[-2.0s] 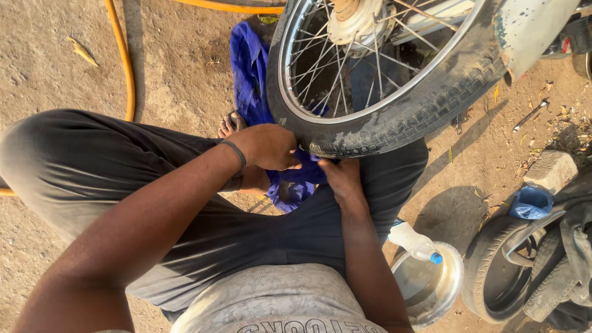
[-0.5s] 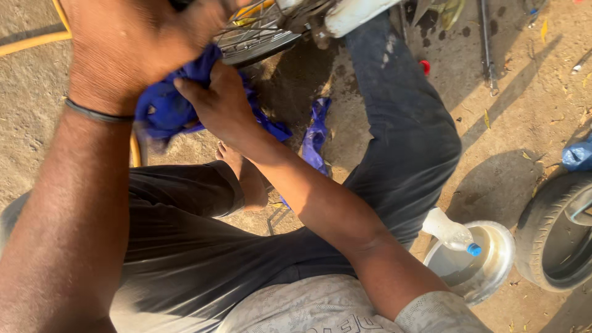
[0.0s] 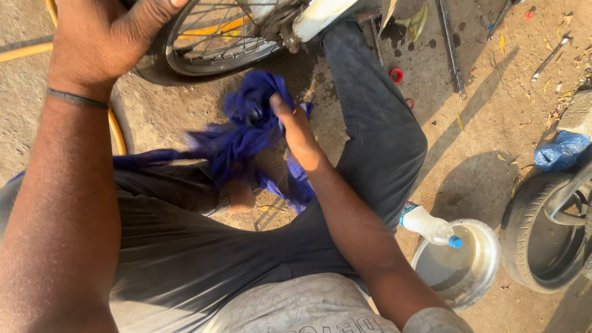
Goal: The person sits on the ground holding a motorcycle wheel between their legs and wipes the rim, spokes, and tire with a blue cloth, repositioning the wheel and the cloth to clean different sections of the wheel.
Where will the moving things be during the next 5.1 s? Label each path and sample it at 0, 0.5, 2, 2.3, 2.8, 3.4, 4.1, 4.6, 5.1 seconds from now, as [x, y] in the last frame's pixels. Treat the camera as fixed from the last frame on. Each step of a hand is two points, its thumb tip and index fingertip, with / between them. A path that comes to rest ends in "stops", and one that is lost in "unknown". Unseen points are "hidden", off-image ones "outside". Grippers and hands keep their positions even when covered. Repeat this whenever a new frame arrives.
blue cloth: [250, 125] [369, 50] [337, 11] [399, 7] [335, 34] [319, 103] [311, 72] [305, 101] [286, 104]
spoked motorcycle wheel: hidden hidden outside outside outside outside outside [223, 11] [223, 5]
right hand: [269, 107]/[267, 96] [318, 31]/[325, 11] [336, 11]/outside outside [351, 2]/outside [358, 47]/[362, 43] [294, 57]/[304, 43] [291, 77]/[294, 68] [272, 79]/[277, 66]

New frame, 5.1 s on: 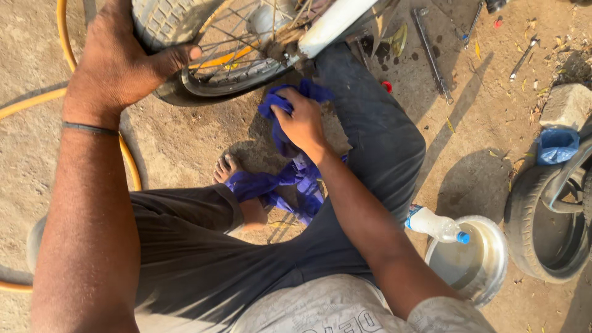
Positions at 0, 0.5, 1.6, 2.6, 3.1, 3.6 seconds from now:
blue cloth: [287, 120] [303, 77] [293, 98] [300, 91] [308, 76] [313, 38]
spoked motorcycle wheel: [231, 39] hidden [232, 37] [224, 35] [229, 31] [230, 23]
right hand: [273, 99]/[276, 87] [286, 88]/[288, 73] [310, 69]/[315, 65] [317, 57]/[330, 57] [303, 74]/[305, 65] [330, 16]/outside

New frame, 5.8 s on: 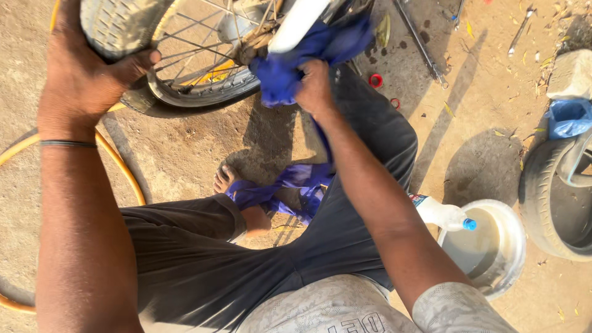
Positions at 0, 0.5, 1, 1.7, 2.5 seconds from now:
blue cloth: [296, 65] [317, 75] [352, 50] [329, 89] [299, 137]
spoked motorcycle wheel: [194, 46] [191, 45] [189, 45] [191, 54] [188, 62]
left hand: [160, 64]/[113, 2] [156, 66]/[106, 5] [156, 68]/[108, 5] [156, 77]/[110, 17] [135, 79]/[101, 38]
right hand: [292, 53]/[293, 46] [272, 82]/[297, 68] [318, 52]/[330, 25] [322, 46]/[328, 20] [264, 143]/[266, 133]

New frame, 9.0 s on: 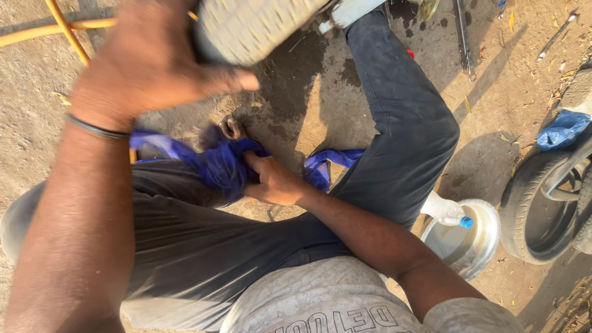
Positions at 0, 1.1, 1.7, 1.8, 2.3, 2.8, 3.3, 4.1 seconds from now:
blue cloth: [227, 165] [233, 80] [239, 77] [238, 76] [240, 75] [236, 79] [236, 86] [266, 143]
spoked motorcycle wheel: [259, 23] [363, 50] [349, 64] [346, 60] [347, 62] [345, 70] [335, 73] [358, 66]
left hand: [257, 105]/[226, 10] [232, 33]/[236, 2] [256, 57]/[263, 46] [256, 59]/[264, 47] [259, 59]/[269, 44] [264, 63]/[268, 56] [260, 78]/[261, 73] [262, 128]/[287, 115]
right hand: [237, 190]/[236, 159] [444, 144]/[451, 125] [287, 190]/[300, 175] [324, 177]/[326, 155] [282, 174]/[292, 158] [259, 178]/[272, 162] [375, 89]/[379, 89] [292, 157]/[298, 142]

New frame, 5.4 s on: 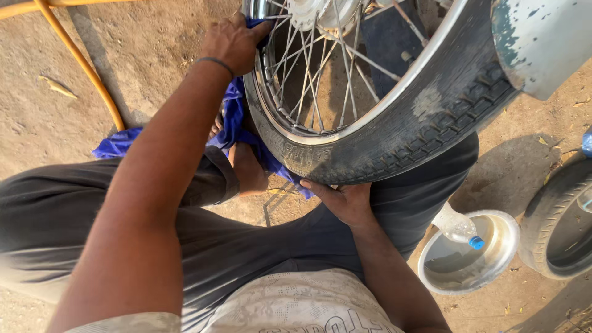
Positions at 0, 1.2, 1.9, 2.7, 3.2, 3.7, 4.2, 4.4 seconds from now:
blue cloth: [233, 97] [235, 87] [234, 85] [236, 81] [237, 88] [237, 94] [238, 90] [236, 98]
spoked motorcycle wheel: [365, 74] [379, 69] [371, 59] [372, 57] [372, 59] [370, 63] [366, 63] [369, 69]
left hand: [240, 40]/[271, 17] [237, 81]/[262, 44] [238, 62]/[272, 25] [237, 66]/[266, 48] [253, 50]/[281, 27] [251, 51]/[274, 26] [254, 56]/[277, 28] [246, 72]/[273, 32]
right hand: [304, 184]/[310, 168] [302, 181]/[310, 161] [299, 176]/[308, 156] [296, 170]/[309, 155] [292, 171]/[304, 145] [290, 168]/[303, 144] [290, 173]/[303, 149] [286, 170]/[296, 149]

